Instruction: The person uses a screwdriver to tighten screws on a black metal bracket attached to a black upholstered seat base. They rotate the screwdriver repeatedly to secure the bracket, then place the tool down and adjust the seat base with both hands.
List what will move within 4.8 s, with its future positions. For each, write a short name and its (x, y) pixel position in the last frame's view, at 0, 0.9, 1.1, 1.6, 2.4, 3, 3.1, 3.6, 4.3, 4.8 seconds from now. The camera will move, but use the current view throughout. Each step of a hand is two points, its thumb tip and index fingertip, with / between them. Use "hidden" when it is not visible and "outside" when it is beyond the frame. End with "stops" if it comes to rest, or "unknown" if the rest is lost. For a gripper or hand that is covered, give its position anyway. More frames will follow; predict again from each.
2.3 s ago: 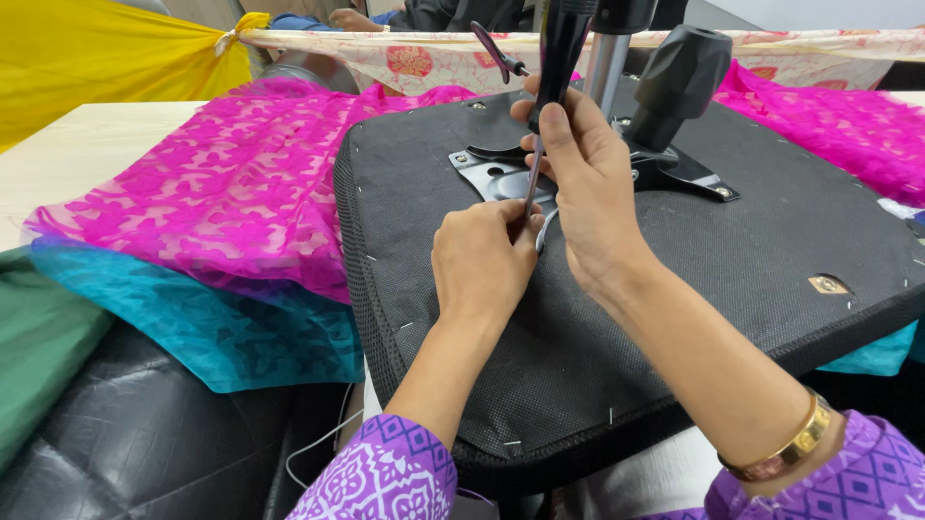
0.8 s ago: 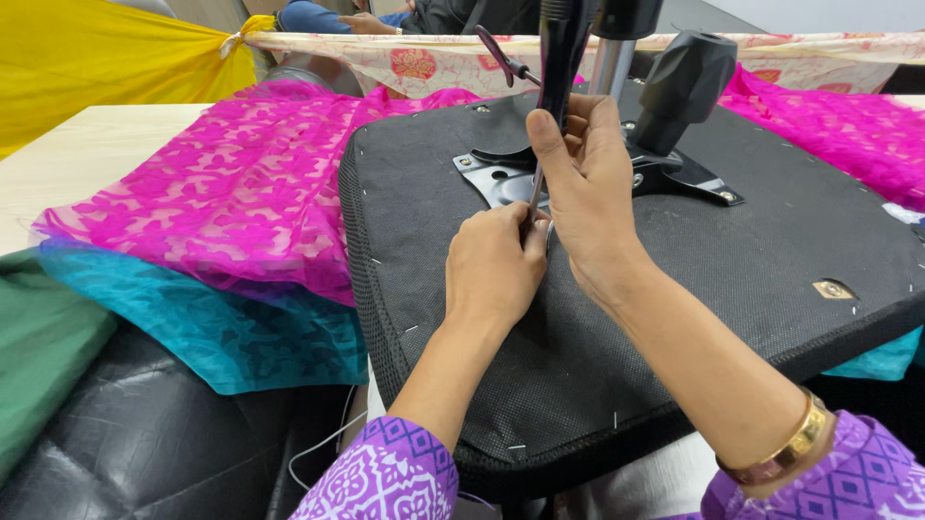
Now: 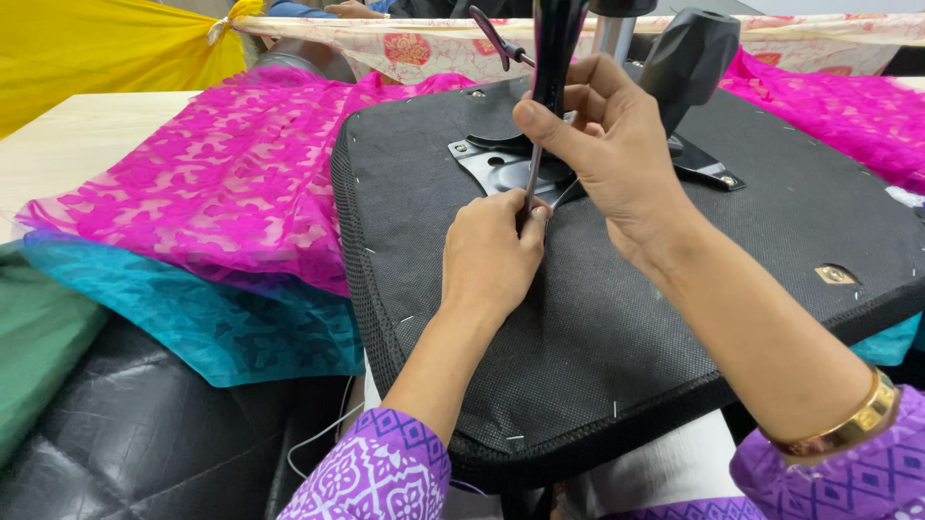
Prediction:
black-handled screwdriver: (549, 81) (580, 85) (585, 84) (560, 73) (541, 73) (533, 73) (535, 73) (580, 95) (569, 79) (533, 84)
right hand: (522, 115)/(540, 85) (524, 115)/(556, 97) (554, 96)/(539, 74) (513, 109)/(561, 80) (517, 104)/(536, 68) (530, 96)/(509, 79) (525, 100)/(513, 80) (513, 126)/(548, 115) (534, 104)/(563, 95) (541, 106)/(519, 83)

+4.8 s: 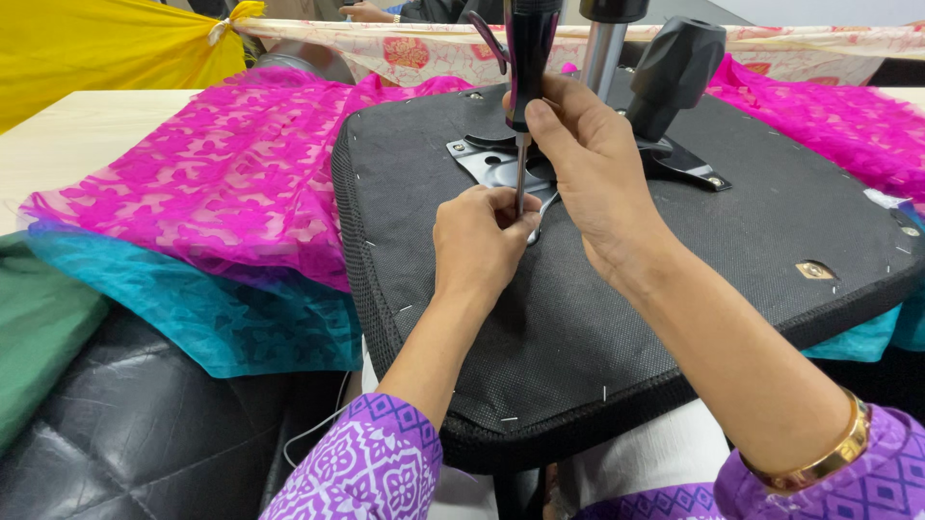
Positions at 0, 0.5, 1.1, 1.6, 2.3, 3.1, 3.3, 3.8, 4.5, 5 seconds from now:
black-handled screwdriver: (526, 84) (545, 82) (542, 78) (531, 85) (560, 85) (565, 85) (564, 84) (554, 90) (561, 86) (545, 79)
right hand: (533, 105)/(513, 83) (521, 105)/(542, 85) (522, 94)/(527, 65) (507, 99)/(502, 73) (515, 105)/(556, 91) (524, 111)/(546, 97) (560, 103)/(539, 83) (511, 123)/(540, 110) (522, 102)/(561, 95) (535, 104)/(527, 75)

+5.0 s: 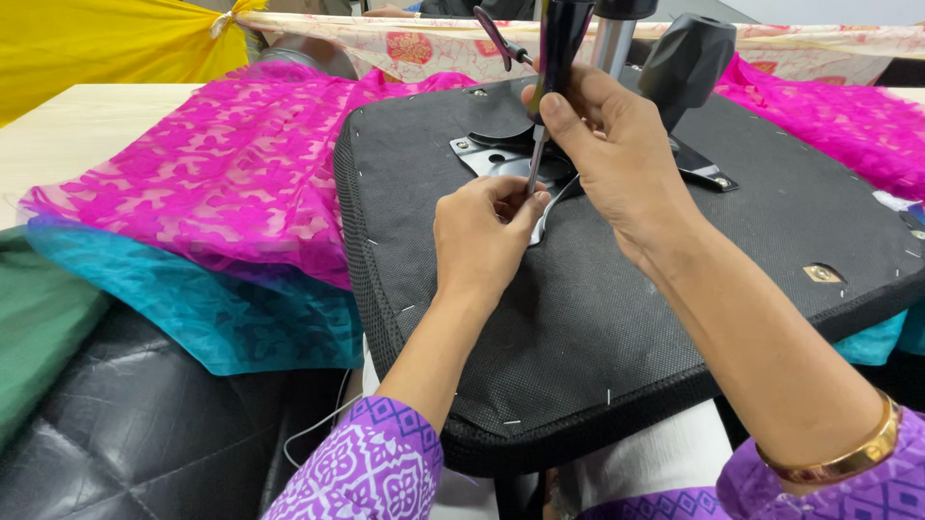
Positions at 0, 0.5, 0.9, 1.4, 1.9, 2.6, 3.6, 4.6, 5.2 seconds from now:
black-handled screwdriver: (554, 75) (550, 81) (540, 77) (573, 85) (568, 83) (544, 75) (558, 83) (546, 84) (573, 83)
right hand: (543, 101)/(535, 72) (514, 118)/(553, 92) (521, 105)/(526, 73) (529, 94)/(542, 52) (526, 104)/(545, 84) (527, 99)/(535, 78) (520, 106)/(549, 81) (507, 109)/(558, 83) (524, 112)/(571, 86)

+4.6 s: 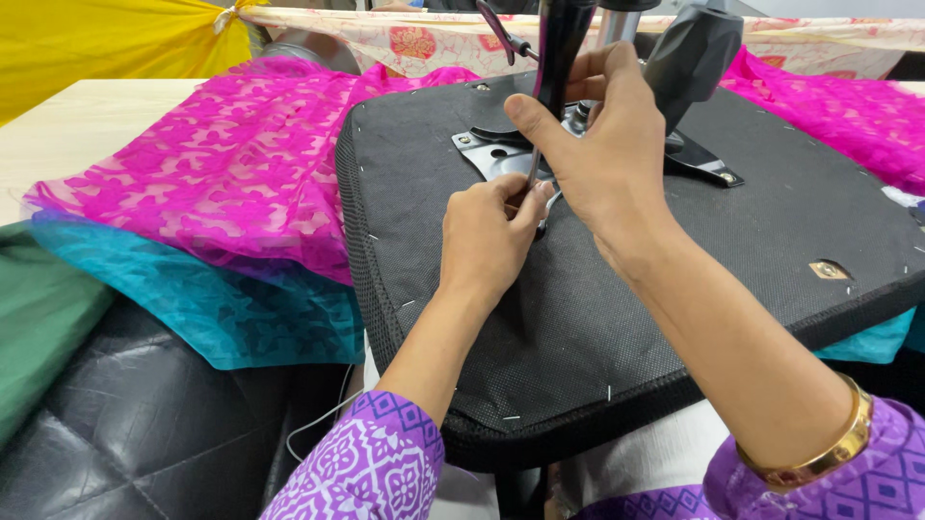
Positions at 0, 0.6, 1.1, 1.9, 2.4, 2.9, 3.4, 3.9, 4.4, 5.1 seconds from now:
black-handled screwdriver: (552, 78) (580, 77) (561, 72) (585, 87) (559, 79) (549, 76) (560, 68) (541, 72) (521, 74) (524, 83)
left hand: (549, 183)/(541, 197) (554, 188)/(543, 193) (552, 185)/(543, 192) (559, 190)/(544, 187) (557, 186)/(541, 186) (550, 186)/(532, 179) (552, 183)/(535, 182) (546, 196)/(532, 195) stops
right hand: (513, 104)/(565, 77) (530, 107)/(577, 80) (531, 107)/(556, 77) (525, 119)/(548, 87) (518, 115)/(553, 94) (553, 96)/(533, 66) (560, 91)/(540, 77) (510, 99)/(537, 77) (507, 93)/(501, 64) (533, 105)/(512, 76)

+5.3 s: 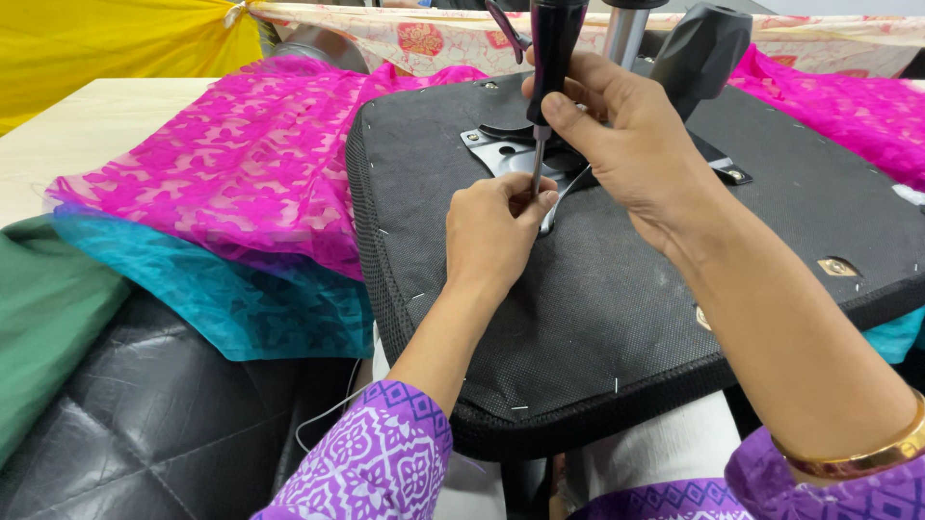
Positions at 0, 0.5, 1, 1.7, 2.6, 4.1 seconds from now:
right hand: (543, 100)/(526, 65) (530, 99)/(541, 59) (549, 95)/(534, 59) (535, 96)/(559, 59) (526, 91)/(558, 48) (530, 94)/(580, 74)

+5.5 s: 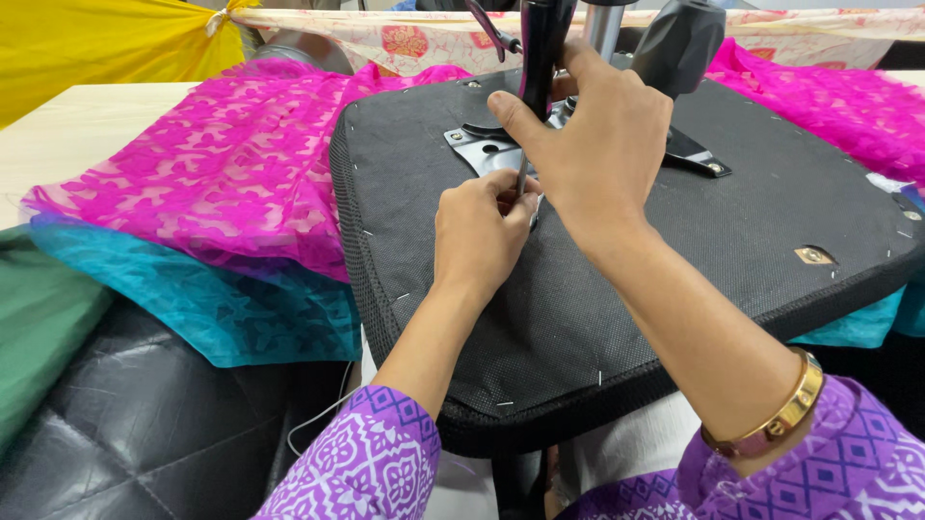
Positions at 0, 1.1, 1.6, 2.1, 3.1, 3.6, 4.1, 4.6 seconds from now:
black-handled screwdriver: (538, 75) (542, 79) (535, 81) (546, 82) (547, 87) (518, 102) (511, 236) (536, 225)
left hand: (532, 191)/(533, 186) (531, 195)/(535, 186) (531, 196)/(536, 189) (532, 195)/(535, 189) (532, 200)/(532, 183) (532, 198)/(526, 191) (530, 291)/(462, 238) (556, 334)/(469, 242)
right hand: (498, 103)/(546, 74) (498, 105)/(539, 69) (511, 111)/(509, 70) (506, 110)/(551, 92) (517, 109)/(513, 71) (479, 109)/(503, 84) (523, 254)/(525, 222) (531, 283)/(539, 205)

